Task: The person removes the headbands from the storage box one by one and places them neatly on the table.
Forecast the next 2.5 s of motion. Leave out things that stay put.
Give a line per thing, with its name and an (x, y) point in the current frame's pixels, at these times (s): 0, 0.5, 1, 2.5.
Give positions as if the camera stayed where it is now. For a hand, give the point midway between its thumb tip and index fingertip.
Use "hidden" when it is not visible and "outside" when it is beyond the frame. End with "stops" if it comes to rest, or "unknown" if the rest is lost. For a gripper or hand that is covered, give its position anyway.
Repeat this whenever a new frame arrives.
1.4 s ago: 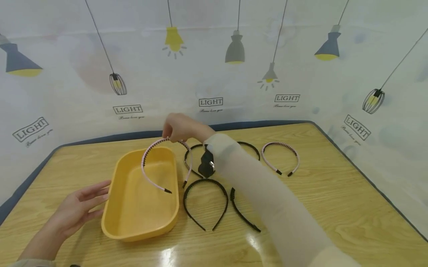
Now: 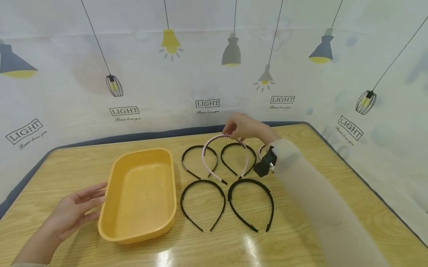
pink toothed headband with black tips: (225, 159) (250, 160) (270, 168) (297, 201)
right hand: (226, 136) (249, 138) (268, 144) (292, 175)

